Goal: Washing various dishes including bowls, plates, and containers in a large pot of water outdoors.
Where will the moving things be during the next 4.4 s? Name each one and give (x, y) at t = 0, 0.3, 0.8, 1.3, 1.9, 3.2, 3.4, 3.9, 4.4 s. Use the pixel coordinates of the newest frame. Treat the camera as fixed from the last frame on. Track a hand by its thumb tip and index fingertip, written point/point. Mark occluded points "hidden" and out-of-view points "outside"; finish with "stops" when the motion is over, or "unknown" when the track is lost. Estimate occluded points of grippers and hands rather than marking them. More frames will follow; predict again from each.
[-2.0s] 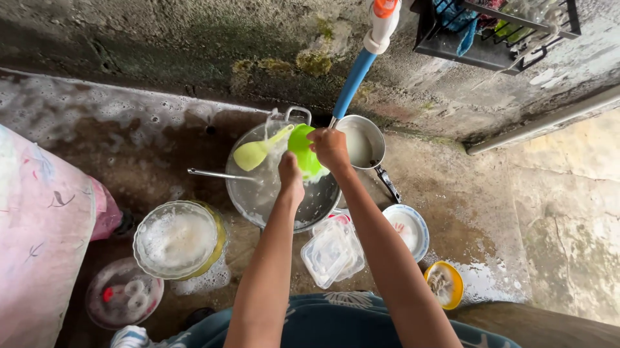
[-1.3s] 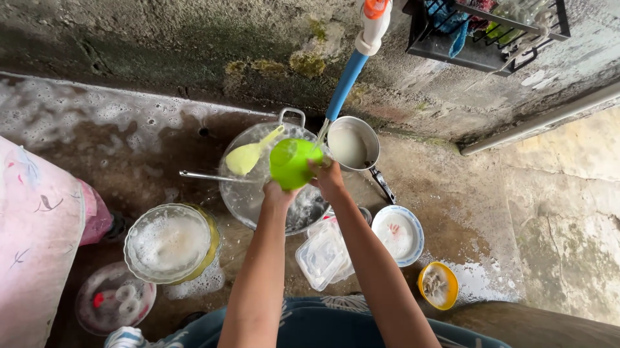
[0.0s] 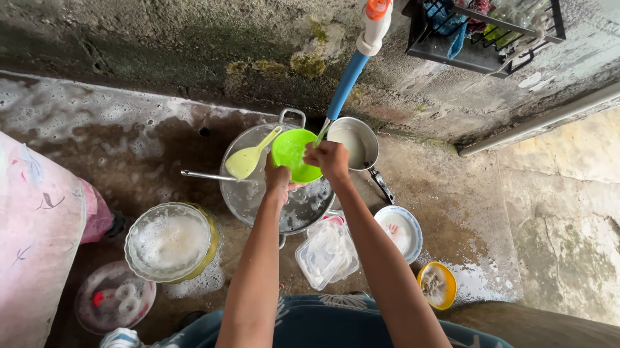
lime green plastic bowl: (296, 156) (301, 159) (303, 166) (423, 157) outside outside outside outside hidden
left hand: (288, 169)/(280, 146) (282, 163)/(281, 150) (293, 173)/(282, 163) (395, 189)/(393, 173) outside outside outside outside outside
right hand: (310, 146)/(310, 150) (324, 158)/(331, 137) (313, 165)/(318, 147) (423, 170)/(447, 132) outside outside outside outside outside

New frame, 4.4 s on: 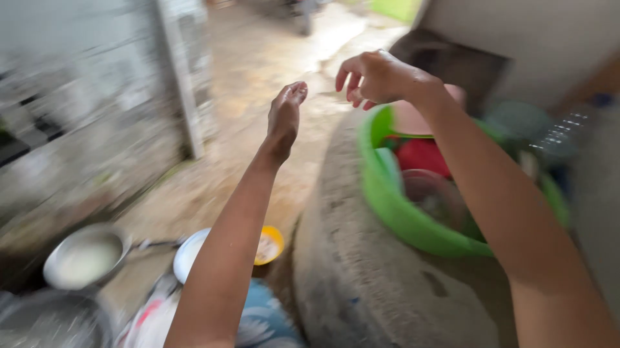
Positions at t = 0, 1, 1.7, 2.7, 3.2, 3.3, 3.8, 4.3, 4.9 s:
clear scalloped glass dish: outside outside outside outside (2, 339) outside outside outside outside
left hand: (302, 86)/(304, 82) outside outside (35, 313)/outside (52, 328)/(49, 315) outside outside outside outside
right hand: (354, 92)/(342, 88) outside outside (20, 311)/(10, 307) (43, 305)/(35, 302) (42, 316)/(38, 316) outside (8, 301)/(16, 292) outside

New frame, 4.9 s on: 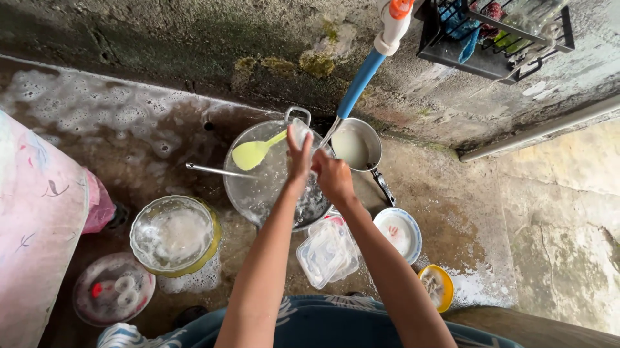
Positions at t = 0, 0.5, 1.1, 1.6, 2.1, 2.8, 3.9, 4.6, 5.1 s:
clear scalloped glass dish: (305, 150) (309, 151) (314, 154) (299, 161) (306, 150) (432, 182) outside hidden hidden
left hand: (310, 133)/(290, 125) (285, 153)/(299, 154) (285, 148)/(297, 142) (282, 165)/(274, 161) (296, 170)/(282, 141) (390, 153)/(394, 164) outside outside (605, 222)/(592, 187)
right hand: (320, 163)/(319, 161) (316, 169)/(316, 160) (314, 170)/(313, 163) (324, 162)/(324, 152) (335, 148)/(329, 127) (437, 183)/(438, 187) outside outside outside

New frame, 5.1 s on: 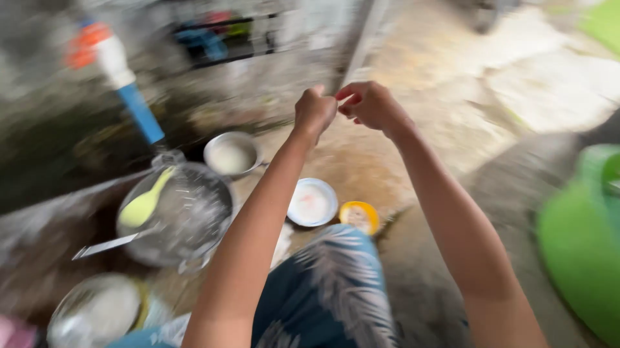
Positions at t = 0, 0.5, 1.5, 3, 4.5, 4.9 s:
clear scalloped glass bowl: (95, 314) (95, 314) (101, 285) (168, 183) (177, 175) (167, 182)
left hand: (326, 104)/(319, 89) (107, 242)/(106, 241) (65, 293)/(51, 304) (136, 192)/(132, 188) (186, 177)/(161, 165) (136, 183)/(134, 193)
right hand: (343, 111)/(339, 101) (144, 237)/(140, 241) (127, 254)/(123, 248) (177, 191)/(175, 191) (196, 173)/(193, 166) (191, 177)/(189, 171)

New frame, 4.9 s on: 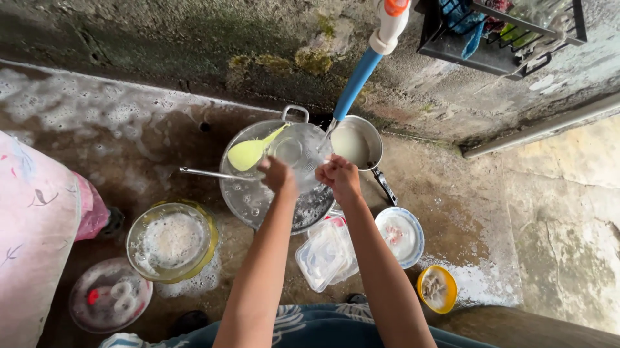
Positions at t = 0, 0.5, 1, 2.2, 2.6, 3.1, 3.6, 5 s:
clear scalloped glass bowl: (300, 157) (312, 151) (326, 167) (309, 170) (307, 174) (285, 174) (303, 170) (292, 170)
left hand: (277, 145)/(263, 149) (292, 138)/(279, 138) (294, 158)/(301, 153) (278, 166)/(290, 158) (276, 170)/(290, 163) (265, 174)/(265, 169) (290, 180)/(288, 173) (272, 172)/(276, 170)
right hand: (325, 166)/(327, 158) (327, 174)/(313, 168) (319, 170)/(313, 155) (333, 142)/(331, 145) (323, 144)/(336, 151) (312, 186)/(311, 177) (328, 136)/(335, 148) (321, 158)/(310, 140)

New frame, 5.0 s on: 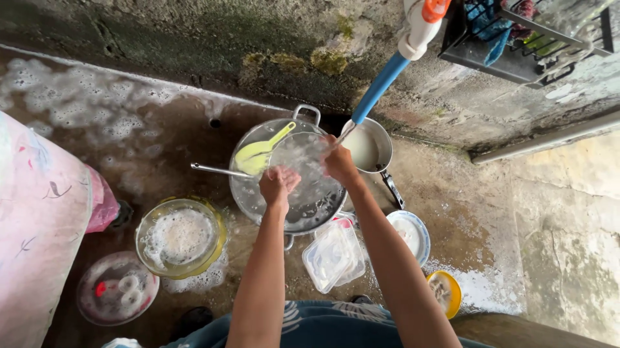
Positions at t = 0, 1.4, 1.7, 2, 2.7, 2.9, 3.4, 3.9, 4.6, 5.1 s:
clear scalloped glass bowl: (300, 166) (523, 204) outside outside outside outside (558, 223) (323, 146) (306, 141) (297, 144)
left hand: (280, 167)/(284, 165) (505, 199)/(487, 165) outside outside outside outside (582, 171)/(539, 180) (321, 178)/(293, 147) (304, 173)/(276, 138) (302, 175)/(269, 147)
right hand: (330, 155)/(320, 137) (548, 222)/(545, 224) outside outside unknown

